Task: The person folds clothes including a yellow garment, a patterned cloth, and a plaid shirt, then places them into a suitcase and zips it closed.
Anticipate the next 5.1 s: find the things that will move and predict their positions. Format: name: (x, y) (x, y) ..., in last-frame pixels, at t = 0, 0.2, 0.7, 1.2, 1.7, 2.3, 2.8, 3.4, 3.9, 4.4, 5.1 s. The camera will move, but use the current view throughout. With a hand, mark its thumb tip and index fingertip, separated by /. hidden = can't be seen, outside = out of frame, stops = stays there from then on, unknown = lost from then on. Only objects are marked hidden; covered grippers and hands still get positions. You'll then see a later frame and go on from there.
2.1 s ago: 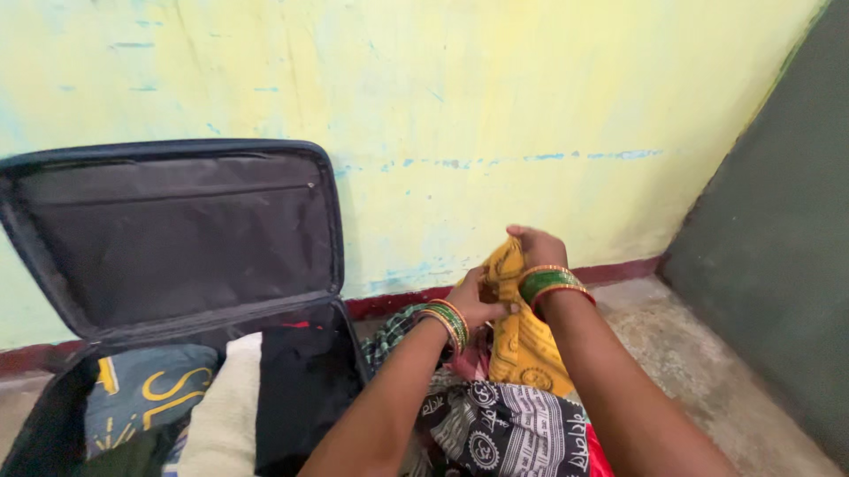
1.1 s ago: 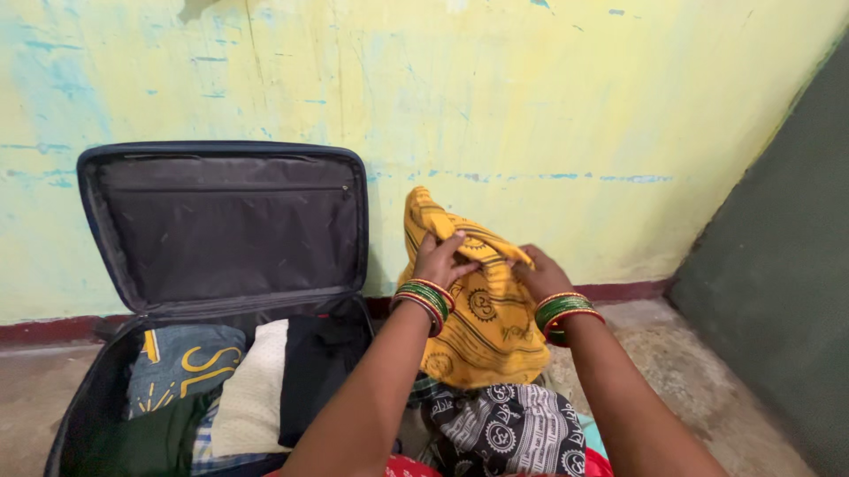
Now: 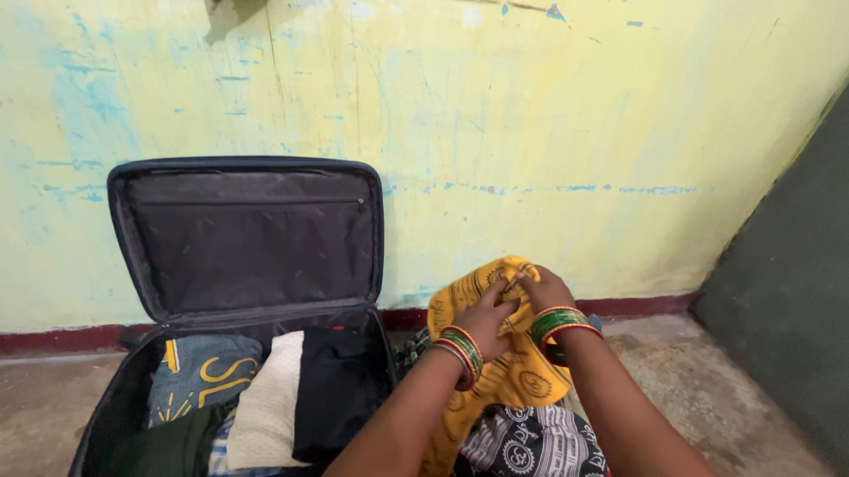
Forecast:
yellow printed garment: (504, 358) (497, 354) (499, 334) (476, 351) (472, 343) (462, 338) (456, 336) (448, 335) (457, 348) (464, 322) (480, 356)
left hand: (506, 342)/(516, 302) (498, 300)/(491, 287) (459, 277)/(468, 295) (445, 254)/(428, 244) (469, 252)/(433, 239) (421, 253)/(411, 256) (329, 224)/(333, 231) (348, 218)/(345, 223) (366, 291)/(356, 248) (363, 233)/(371, 229) (406, 270)/(401, 256)
right hand: (516, 272)/(518, 271) (540, 265)/(527, 258) (566, 240)/(556, 220) (494, 244)/(501, 242) (490, 257)/(490, 264) (519, 243)/(506, 251) (513, 258)/(516, 252) (541, 263)/(541, 269) (519, 305)/(524, 253) (547, 266)/(539, 262) (548, 279)/(548, 268)

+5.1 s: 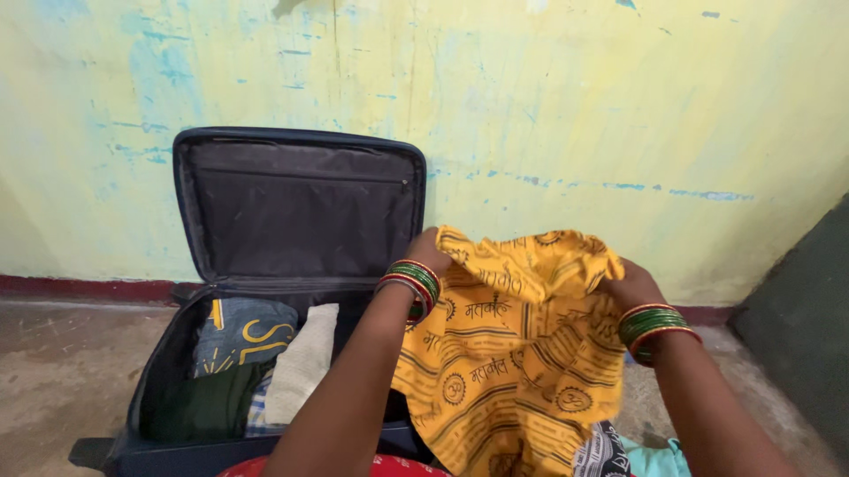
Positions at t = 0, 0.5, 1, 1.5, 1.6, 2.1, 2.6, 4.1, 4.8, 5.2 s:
yellow printed garment: (515, 347) (510, 355) (512, 345) (512, 351) (509, 351) (509, 354) (502, 359) (487, 320) (498, 321) (497, 284)
left hand: (449, 254)/(444, 240) (473, 241)/(460, 245) (453, 229)/(441, 239) (467, 227)/(448, 256) (470, 225)/(457, 252) (515, 235)/(516, 241) (509, 234)/(511, 243) (440, 214)/(442, 209) (442, 255)/(438, 237) (460, 193)/(447, 178)
right hand: (594, 278)/(594, 266) (592, 305)/(596, 284) (616, 256)/(616, 267) (586, 250)/(588, 269) (576, 244)/(569, 263) (530, 242)/(523, 224) (519, 238)/(511, 227) (541, 215)/(533, 221) (542, 235)/(548, 220) (565, 233)/(573, 215)

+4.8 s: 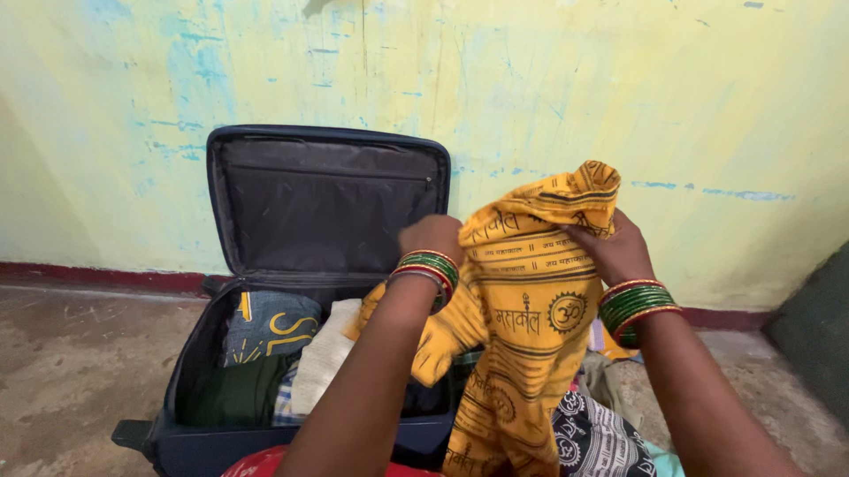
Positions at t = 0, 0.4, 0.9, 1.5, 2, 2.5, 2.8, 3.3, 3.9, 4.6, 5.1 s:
yellow printed garment: (520, 315) (520, 278) (542, 289) (542, 299) (539, 308) (535, 316) (532, 323) (537, 328) (537, 336) (534, 326) (533, 314)
left hand: (464, 249)/(459, 231) (483, 187)/(470, 172) (507, 189)/(478, 182) (531, 210)/(513, 200) (527, 217)/(513, 199) (510, 222)/(515, 213) (503, 216)/(509, 208) (499, 227)/(503, 223) (497, 235)/(503, 228) (521, 220)/(505, 232) (540, 232)/(542, 233)
right hand: (566, 230)/(572, 215) (590, 228)/(599, 210) (613, 244)/(603, 246) (618, 222)/(602, 217) (580, 240)/(576, 232) (557, 255)/(559, 237) (554, 268)/(552, 261) (554, 276)/(542, 268) (547, 272)/(547, 276) (565, 237)/(552, 239) (562, 214)/(546, 219)

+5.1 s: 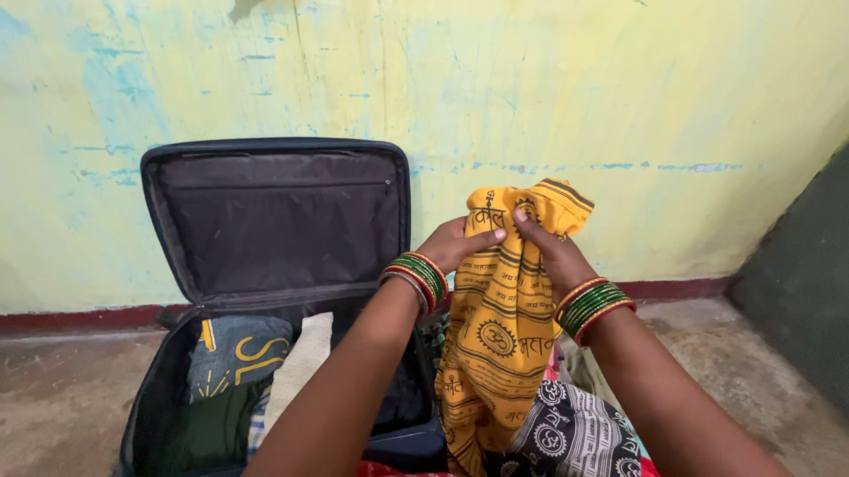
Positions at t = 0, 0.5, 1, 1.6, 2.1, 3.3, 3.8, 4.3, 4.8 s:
yellow printed garment: (501, 318) (503, 312) (518, 297) (540, 252) (516, 289) (482, 298) (471, 308) (460, 315) (440, 288)
left hand: (501, 232)/(504, 232) (464, 217)/(469, 224) (489, 291)/(484, 274) (480, 224)/(485, 236) (504, 242)/(487, 240) (465, 261)/(480, 257) (439, 233)/(456, 239) (450, 230)/(452, 242) (400, 210)/(418, 213)
right hand: (520, 213)/(505, 218) (531, 227)/(525, 216) (529, 222)/(531, 218) (581, 182)/(579, 175) (535, 206)/(532, 218) (484, 255)/(492, 233) (472, 231)/(460, 236) (444, 275)/(443, 243) (446, 316)/(454, 277)

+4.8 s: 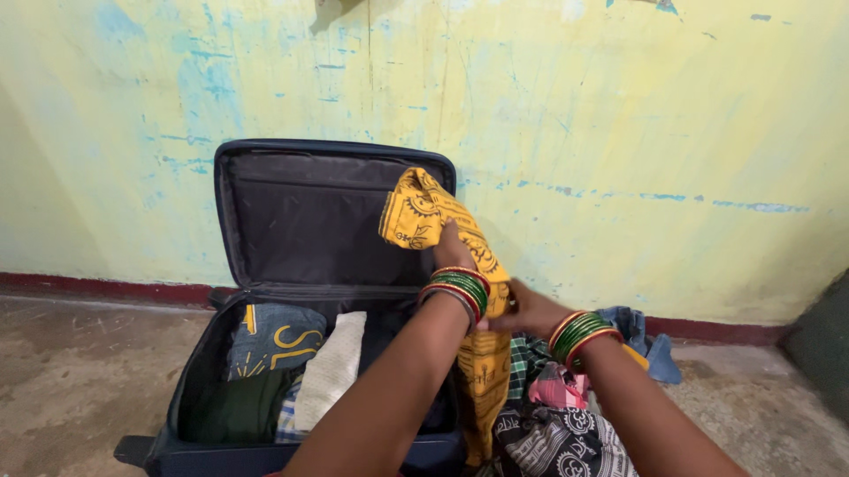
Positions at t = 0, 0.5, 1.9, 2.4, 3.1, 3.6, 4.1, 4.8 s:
yellow printed garment: (480, 298) (514, 280) (483, 319) (505, 323) (522, 289) (505, 285) (491, 327) (500, 331)
left hand: (448, 219)/(464, 224) (434, 200)/(451, 199) (519, 223)/(533, 235) (538, 271)/(519, 238) (533, 297)/(482, 276) (488, 282)/(480, 278) (456, 253)/(462, 242) (539, 297)/(548, 258)
right hand: (485, 326)/(494, 289) (575, 263)/(564, 246) (543, 227)/(498, 251) (566, 238)/(543, 242) (568, 231)/(544, 231) (560, 235)/(588, 224) (509, 298)/(526, 278) (560, 243)/(521, 266)

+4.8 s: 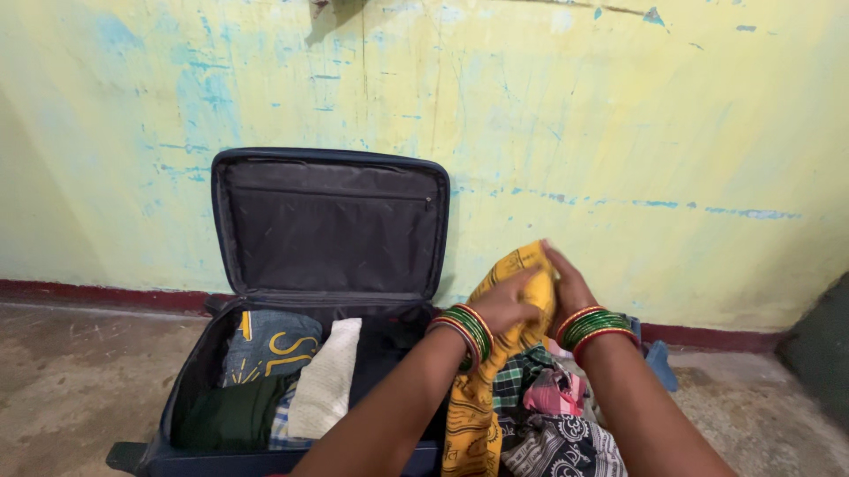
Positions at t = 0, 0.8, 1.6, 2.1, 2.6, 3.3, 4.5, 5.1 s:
yellow printed garment: (494, 338) (521, 299) (520, 309) (508, 317) (521, 309) (548, 293) (528, 287) (507, 295)
left hand: (531, 304)/(540, 265) (481, 255)/(510, 262) (502, 267)/(508, 275) (501, 248)/(501, 260) (523, 278)/(519, 282) (560, 304)/(555, 299) (481, 255)/(503, 256) (537, 277)/(533, 275)
right hand: (552, 250)/(515, 273) (567, 244)/(555, 244) (550, 282)/(557, 273) (514, 252)/(498, 275) (547, 286)/(541, 277) (585, 279)/(578, 268) (562, 260)/(555, 258) (543, 266)/(532, 279)

